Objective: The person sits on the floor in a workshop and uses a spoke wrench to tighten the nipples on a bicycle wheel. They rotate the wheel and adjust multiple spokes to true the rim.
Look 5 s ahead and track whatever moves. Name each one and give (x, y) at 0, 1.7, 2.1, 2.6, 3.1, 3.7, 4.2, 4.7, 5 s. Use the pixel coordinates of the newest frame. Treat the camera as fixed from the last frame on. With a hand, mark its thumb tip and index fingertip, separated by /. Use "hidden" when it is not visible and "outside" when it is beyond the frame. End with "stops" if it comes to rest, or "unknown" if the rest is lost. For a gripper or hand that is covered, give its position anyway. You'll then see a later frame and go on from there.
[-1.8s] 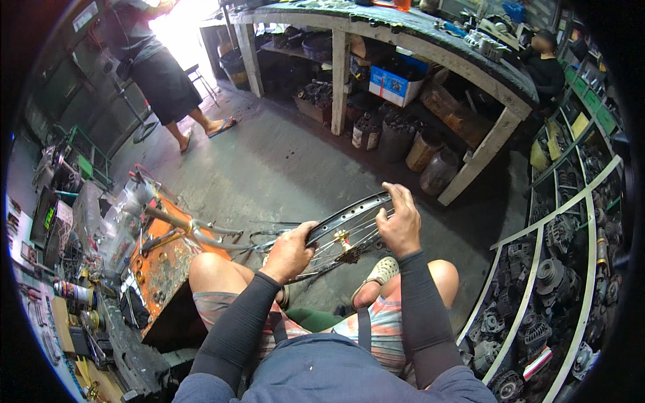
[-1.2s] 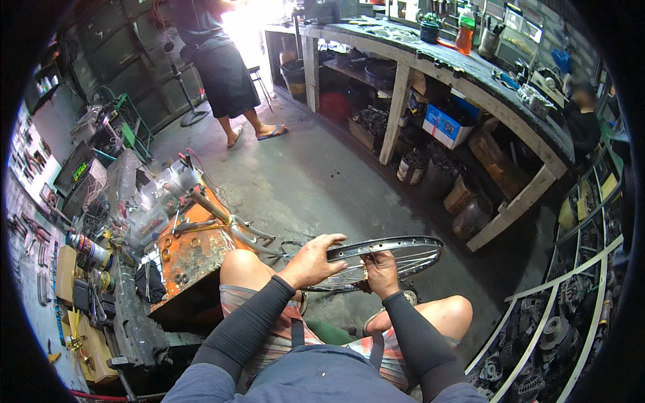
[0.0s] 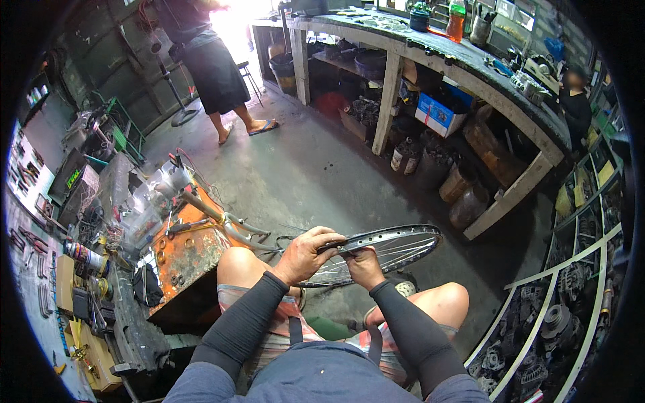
black bicycle wheel with gold hub: (361, 258) (352, 273) (359, 276) (365, 272) (363, 279) (377, 257) (354, 249) stops
left hand: (336, 251)/(340, 241) (136, 270)/(134, 262) (303, 271)/(307, 257) (303, 236)/(303, 234) (257, 207)/(260, 195) (340, 241)/(339, 229) (367, 231)/(357, 222) (351, 233)/(357, 207) (314, 245)/(315, 228)
right hand: (339, 253)/(337, 248) (343, 277)/(344, 271) (334, 273)/(330, 267) (330, 268)/(328, 257) (325, 281)/(319, 277) (362, 244)/(365, 241) (371, 252)/(376, 253) (344, 248)/(344, 244) (350, 249)/(350, 245)

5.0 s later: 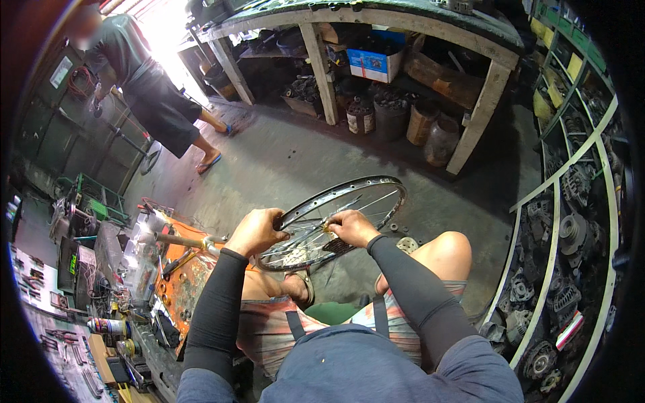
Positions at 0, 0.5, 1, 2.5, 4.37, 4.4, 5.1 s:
black bicycle wheel with gold hub: (328, 226) (332, 229) (334, 223) (337, 209) (340, 223) stops
left hand: (287, 238)/(283, 221) (319, 229)/(309, 217) (303, 227)/(307, 214) (292, 197)/(278, 193) (289, 229)/(282, 220) (289, 230)/(282, 221) (291, 234)/(283, 225)
right hand: (328, 227)/(328, 223) (310, 244)/(310, 239) (313, 228)/(305, 226) (307, 260)/(293, 239) (346, 200)/(343, 202) (346, 201)/(343, 202) (346, 208)/(347, 195)

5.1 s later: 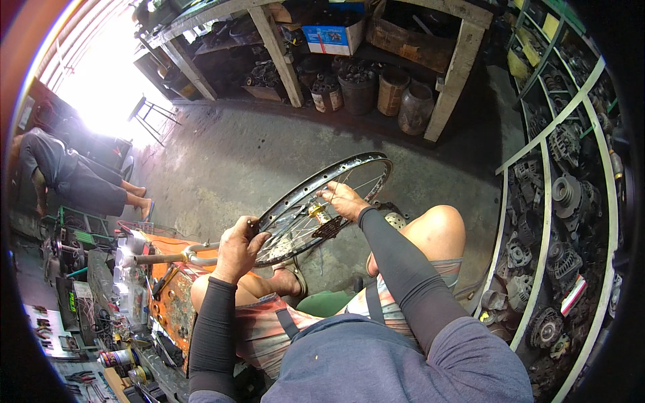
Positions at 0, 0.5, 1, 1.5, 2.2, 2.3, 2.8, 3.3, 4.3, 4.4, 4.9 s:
black bicycle wheel with gold hub: (317, 211) (319, 212) (311, 221) (296, 248) (237, 336) (237, 336) (237, 336) (272, 259) (279, 229) (278, 226) (285, 206)
thin metal spoke: hidden hidden hidden hidden (327, 228) (268, 241) hidden hidden hidden hidden hidden
left hand: (266, 233)/(256, 225) (265, 233)/(256, 224) (256, 242)/(249, 226) (264, 253)/(254, 227) (188, 263)/(207, 252) (176, 246)/(209, 231) (144, 285)/(146, 273) (153, 338)/(140, 337) (266, 214)/(256, 202) (255, 215)/(245, 200) (260, 205)/(263, 181)
right hand: (321, 194)/(321, 180) (323, 199)/(317, 194) (321, 219)/(313, 221) (339, 181)/(326, 189) (373, 166)/(339, 163) (399, 208)/(345, 180) (285, 301)/(239, 274) (335, 247)/(318, 222) (300, 226)/(294, 216) (306, 228)/(300, 214) (336, 220)/(332, 207)

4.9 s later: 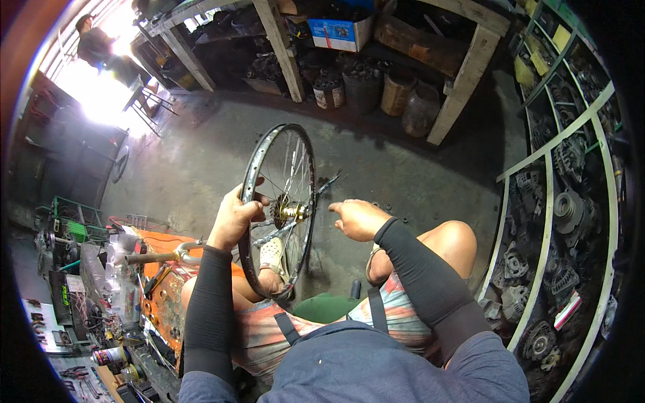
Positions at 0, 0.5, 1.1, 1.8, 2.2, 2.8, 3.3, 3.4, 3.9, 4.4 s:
black bicycle wheel with gold hub: (286, 212) (273, 205) (290, 214) (285, 207) (284, 212) (279, 208) (287, 210) (286, 209) (294, 212) (293, 211)
left hand: (258, 206)/(262, 180) (287, 216)/(287, 204) (282, 212)/(285, 202) (263, 195)/(265, 181) (273, 206)/(275, 190) (268, 208)/(270, 190) (270, 208)/(272, 190) (268, 208)/(270, 190) (276, 218)/(281, 197) (275, 217)/(278, 197)
right hand: (336, 224)/(333, 210) (331, 217)/(326, 203) (316, 215)/(313, 209) (298, 236)/(298, 240) (325, 213)/(324, 211) (327, 216)/(324, 215) (327, 216)/(325, 214) (324, 221)/(322, 219) (317, 225)/(321, 224) (316, 214)/(316, 214)

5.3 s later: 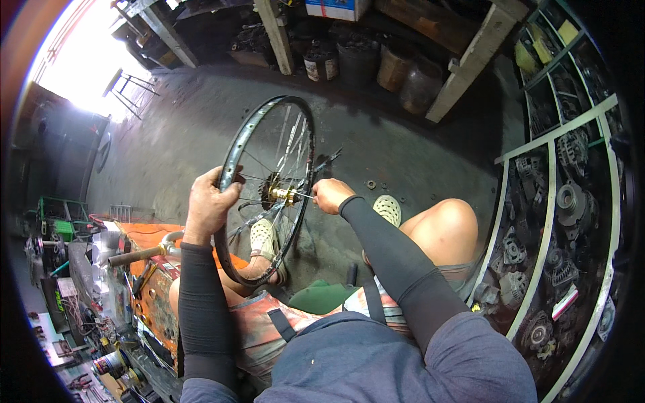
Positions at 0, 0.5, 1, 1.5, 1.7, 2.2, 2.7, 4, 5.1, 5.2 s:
black bicycle wheel with gold hub: (278, 193) (261, 191) (263, 191) (263, 192) (260, 192) (285, 207) (302, 213) (280, 207) (282, 207) (285, 205)
left hand: (237, 185)/(240, 172) (198, 181)/(200, 169) (197, 184)/(200, 171) (197, 188)/(199, 174) (199, 192)/(201, 177) (245, 241)/(250, 216) (279, 263)/(278, 249) (240, 252)/(241, 228) (240, 248)/(244, 224) (243, 238)/(249, 213)
right hand: (317, 199)/(319, 199) (311, 190)/(312, 190) (306, 180)/(308, 180) (309, 183)/(308, 181) (307, 201)/(307, 201) (310, 214)/(301, 202) (302, 218)/(298, 217) (293, 205)/(289, 203) stops

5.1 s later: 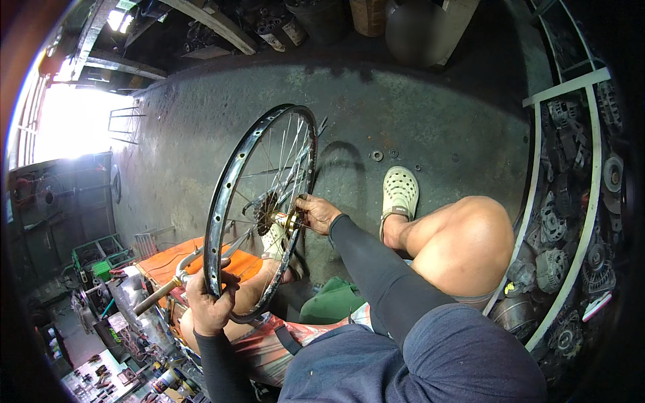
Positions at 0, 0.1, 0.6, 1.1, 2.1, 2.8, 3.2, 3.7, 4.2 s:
black bicycle wheel with gold hub: (272, 216) (275, 213) (278, 183) (274, 191) (270, 195) (194, 281) (222, 369) (223, 371) (226, 376)
left hand: (228, 285)/(225, 261) (227, 277)/(226, 251) (184, 194)/(183, 165) (186, 215)/(181, 187) (180, 217)/(177, 202) (141, 317)/(119, 298) (150, 382)/(116, 393) (266, 386)/(228, 378) (271, 392)/(243, 386)
right hand: (294, 199)/(290, 199) (295, 197)/(292, 196) (297, 187)/(295, 188) (301, 194)/(303, 190) (291, 208)/(290, 200) (248, 343)/(239, 330) (294, 389)/(286, 380) (282, 392)/(269, 372) outside/(271, 382)

